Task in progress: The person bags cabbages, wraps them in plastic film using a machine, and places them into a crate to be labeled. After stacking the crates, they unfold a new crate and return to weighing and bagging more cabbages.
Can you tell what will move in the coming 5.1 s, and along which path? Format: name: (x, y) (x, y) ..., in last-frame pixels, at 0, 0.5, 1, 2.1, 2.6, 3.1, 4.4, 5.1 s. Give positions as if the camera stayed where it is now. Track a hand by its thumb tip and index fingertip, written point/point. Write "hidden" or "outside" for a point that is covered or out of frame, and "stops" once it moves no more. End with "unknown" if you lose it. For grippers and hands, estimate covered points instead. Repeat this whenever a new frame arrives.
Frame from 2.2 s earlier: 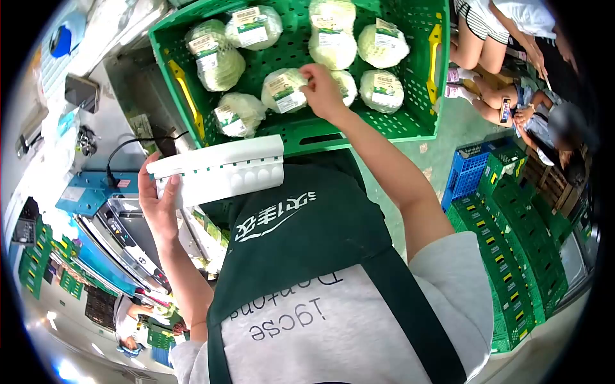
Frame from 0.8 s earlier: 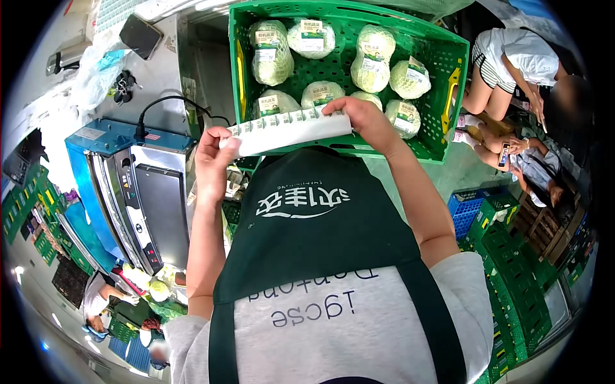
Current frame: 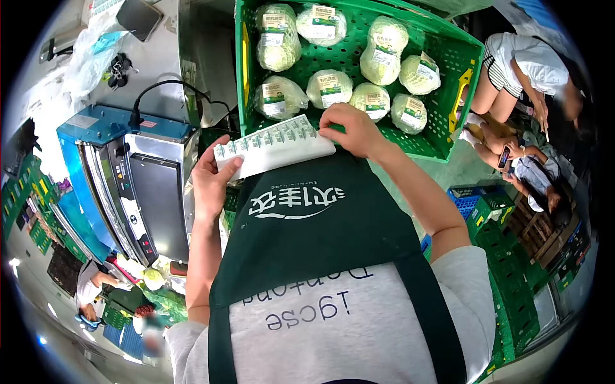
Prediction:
white sticker sheet: (275, 147) (219, 159) hidden hidden hidden hidden hidden hidden
green plastic crate: (351, 77) (351, 77) (351, 77) (351, 77) (351, 77) (351, 77) (459, 250) (476, 259)
wrapped cabbage two-pack: (277, 37) (277, 37) (277, 37) (303, 28) (310, 29) (310, 29) (487, 233) (491, 255)
wrapped cabbage two-pack: (383, 51) (383, 51) (383, 51) (394, 47) (388, 50) (388, 50) (461, 239) (466, 269)
wrapped labeled cabbage: (321, 24) (321, 24) (321, 24) (321, 24) (321, 24) (321, 24) (476, 222) (476, 256)
wrapped labeled cabbage: (420, 74) (420, 74) (420, 74) (420, 74) (420, 74) (420, 74) (439, 257) (456, 274)
wrapped labeled cabbage: (281, 97) (281, 97) (281, 97) (281, 97) (296, 89) (299, 88) (463, 232) (491, 233)
wrapped labeled cabbage: (330, 88) (330, 88) (330, 88) (330, 88) (330, 88) (330, 88) (448, 230) (472, 238)
wrapped labeled cabbage: (370, 101) (370, 101) (370, 101) (370, 101) (370, 101) (381, 100) (439, 255) (468, 261)
wrapped labeled cabbage: (408, 113) (408, 113) (408, 113) (408, 113) (416, 106) (429, 108) (429, 278) (464, 274)
left hand: (239, 159)/(227, 138) (166, 186)/(131, 144) unknown
right hand: (326, 132)/(327, 126) (280, 93)/(286, 90) (324, 88)/(329, 78) (408, 45)/(416, 33) (413, 116)/(414, 101) (391, 110)/(392, 91) (440, 283)/(435, 281) (436, 286)/(437, 285)

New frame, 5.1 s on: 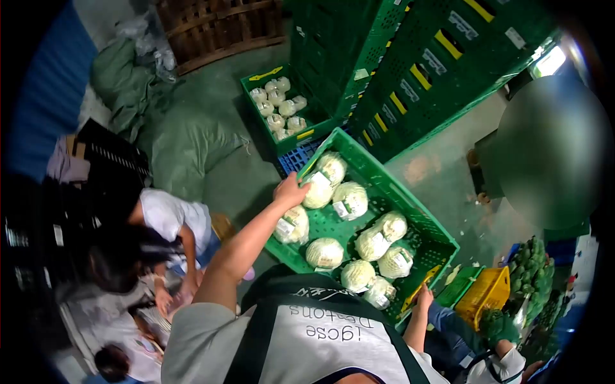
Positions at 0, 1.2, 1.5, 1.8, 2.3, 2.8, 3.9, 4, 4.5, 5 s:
green plastic crate: (351, 230) (293, 52) (303, 63) (313, 75) (319, 77) (318, 82) (347, 118) (347, 118) hidden hidden
wrapped cabbage two-pack: (324, 179) (279, 54) (285, 59) (293, 61) (295, 64) (298, 67) hidden hidden hidden hidden
wrapped cabbage two-pack: (381, 236) (296, 91) (294, 97) (297, 97) (298, 97) (300, 95) hidden hidden hidden hidden
wrapped labeled cabbage: (350, 200) (287, 79) (285, 80) (291, 80) (292, 81) (295, 81) hidden hidden hidden hidden
wrapped labeled cabbage: (396, 262) (303, 91) (300, 108) (304, 111) (303, 111) (304, 110) hidden hidden hidden hidden
wrapped labeled cabbage: (291, 225) (263, 53) (269, 58) (278, 64) (280, 66) (282, 70) hidden hidden hidden hidden
wrapped labeled cabbage: (325, 253) (267, 77) (268, 78) (274, 81) (276, 82) (278, 83) hidden hidden hidden hidden
wrapped labeled cabbage: (357, 276) (275, 86) (273, 95) (277, 96) (279, 96) (279, 97) hidden hidden hidden hidden
wrapped labeled cabbage: (380, 293) (284, 97) (281, 114) (284, 113) (285, 112) (286, 113) hidden hidden hidden hidden
left hand: (309, 186)/(297, 180) (261, 52)/(259, 46) (244, 85)/(245, 88) (251, 95)/(253, 96) (250, 97)/(252, 97) (255, 98)/(255, 101) (318, 195)/(313, 196) (331, 194)/(328, 194) (368, 217)/(365, 214) (371, 365)/(368, 363)
right hand: (425, 282)/(422, 289) (308, 111)/(306, 111) (304, 105)/(304, 106) (308, 109)/(307, 112) (310, 108)/(308, 113) (304, 110)/(311, 114) (259, 254)/(258, 251) (262, 264)/(262, 261) (292, 319)/(292, 316) (261, 353)/(261, 352)

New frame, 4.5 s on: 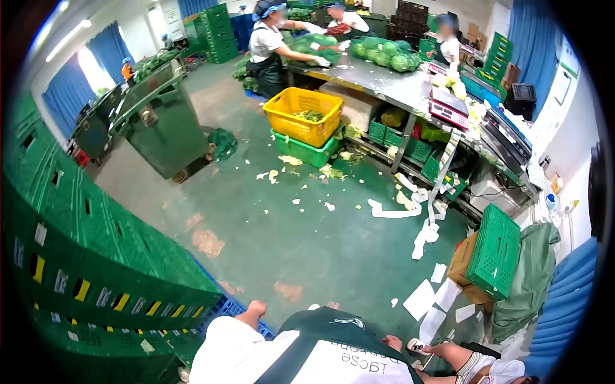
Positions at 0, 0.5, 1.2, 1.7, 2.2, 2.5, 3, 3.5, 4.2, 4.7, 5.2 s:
green folding crate: (495, 250) (495, 250) (495, 250) (500, 250) (500, 244) (491, 248) (507, 245) (518, 203) hidden hidden hidden
pale green cabbage: hidden hidden hidden hidden hidden hidden hidden (480, 82) (455, 83) (463, 88) (456, 93)
white foam net sleeve: hidden hidden hidden hidden hidden hidden hidden hidden hidden (502, 92) (508, 115)
left hand: (264, 311)/(262, 314) (404, 233)/(403, 235) (483, 195)/(481, 196) (506, 238)/(506, 237) (503, 229)/(505, 232) (501, 235)/(503, 234) (520, 197)/(521, 194) (485, 112)/(482, 110) (451, 83)/(444, 87) (457, 84)/(456, 92) (490, 92)/(485, 86)
right hand: (388, 335)/(385, 336) (440, 317)/(438, 319) (501, 250)/(499, 252) (530, 247)/(531, 251) (531, 254)/(532, 250) (511, 243)/(512, 241) (518, 270)/(518, 275) (534, 177)/(533, 178) (497, 113)/(496, 113) (506, 89)/(506, 87) (498, 103)/(496, 103)

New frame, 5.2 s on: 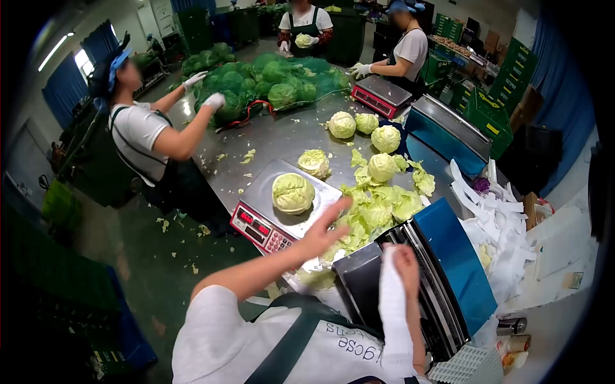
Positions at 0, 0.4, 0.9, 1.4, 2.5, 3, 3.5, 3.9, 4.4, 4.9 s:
pale green cabbage: (292, 193) (292, 193) (292, 193) (295, 196) (447, 283) (474, 255) (474, 255) (460, 260) (401, 326) (382, 330)
white foam net sleeve: (393, 307) (369, 318) (311, 269) (298, 187) (443, 286) (473, 257) (473, 257) (459, 261) (402, 327) (383, 329)
clear plastic film piece: hidden hidden hidden hidden hidden (446, 276) (456, 284) (451, 257) (395, 317) (384, 329)
left hand: (350, 230)/(349, 201) (335, 275)/(336, 271) (288, 282)/(301, 286) (275, 178)/(275, 183) (444, 257)/(448, 252) (430, 244)/(448, 244) (434, 245)/(426, 245) (442, 257)/(468, 238) (402, 304)/(377, 323) (359, 270)/(351, 282)
right hand: (395, 252)/(390, 248) (363, 267)/(364, 262) (350, 265)/(343, 255) (320, 189)/(327, 191) (461, 308)/(453, 285) (462, 305)/(467, 296) (464, 331)/(461, 332) (466, 276)/(481, 256) (404, 351)/(395, 347) (402, 378)/(393, 378)

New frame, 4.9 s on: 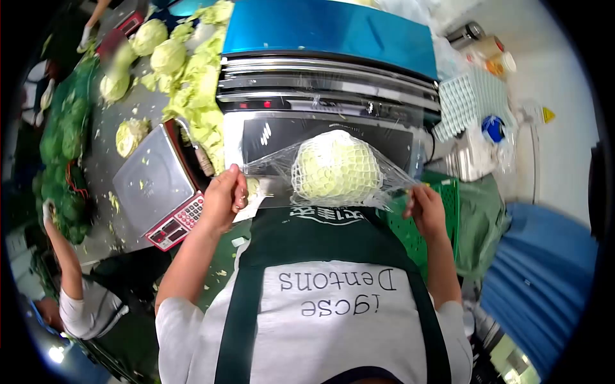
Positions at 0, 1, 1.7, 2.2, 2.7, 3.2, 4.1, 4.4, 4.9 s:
pale green cabbage: (335, 169) (399, 215) hidden hidden hidden hidden hidden hidden hidden
pale green cabbage: (133, 137) (133, 137) (133, 137) (140, 129) (118, 170) (132, 195) (132, 195) (138, 191) (218, 185)
white foam net sleeve: (335, 167) (399, 215) hidden hidden hidden hidden hidden hidden hidden
white foam net sleeve: hidden hidden hidden hidden outside (337, 21) (183, 222) (133, 194) (203, 188)
clear plastic film piece: (332, 173) (403, 212) hidden hidden hidden hidden hidden hidden hidden
left hand: (232, 164)/(240, 184) (408, 186)/(412, 201) (130, 118)/(116, 125) (138, 119)/(129, 115) (124, 171)/(94, 177) (140, 210)/(114, 209) (179, 232)/(175, 227) (127, 207)/(126, 196) (153, 174)/(169, 153)
right hand: (417, 186)/(409, 195) (439, 229)/(428, 200) (438, 209)/(440, 211) outside outside outside (179, 201)/(175, 190) (141, 172)/(143, 166) (246, 137)/(234, 141)

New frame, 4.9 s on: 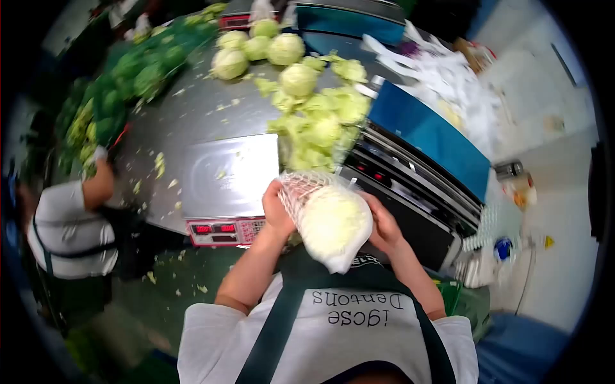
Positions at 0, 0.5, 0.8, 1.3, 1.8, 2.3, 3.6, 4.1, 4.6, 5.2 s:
pale green cabbage: (333, 221) (458, 145) (468, 143) (468, 143) (468, 190) (414, 247) hidden hidden hidden hidden
pale green cabbage: (285, 49) (285, 49) (285, 49) (285, 49) (285, 49) (285, 49) (285, 49) (285, 49) (297, 52) (238, 129)
white foam net sleeve: (325, 217) (459, 148) (471, 142) (471, 142) (456, 194) (408, 241) hidden hidden hidden hidden
clear plastic film piece: hidden hidden (446, 177) (501, 131) (451, 190) (401, 241) hidden hidden hidden hidden
left hand: (279, 178)/(310, 172) (458, 145)/(448, 119) (411, 153)/(427, 161) (479, 88)/(488, 81) (465, 188)/(457, 194) (371, 233)/(367, 244) (441, 287)/(443, 280) (296, 60)/(280, 61) (308, 47)/(292, 34) (236, 121)/(219, 111)
right hand: (371, 196)/(354, 193) (465, 149)/(473, 141) (470, 200)/(466, 194) (530, 168)/(530, 146) (465, 220)/(458, 202) (443, 271)/(436, 273) (418, 308)/(418, 307) (495, 257)/(498, 257) (401, 91)/(403, 84) (464, 94)/(463, 85)

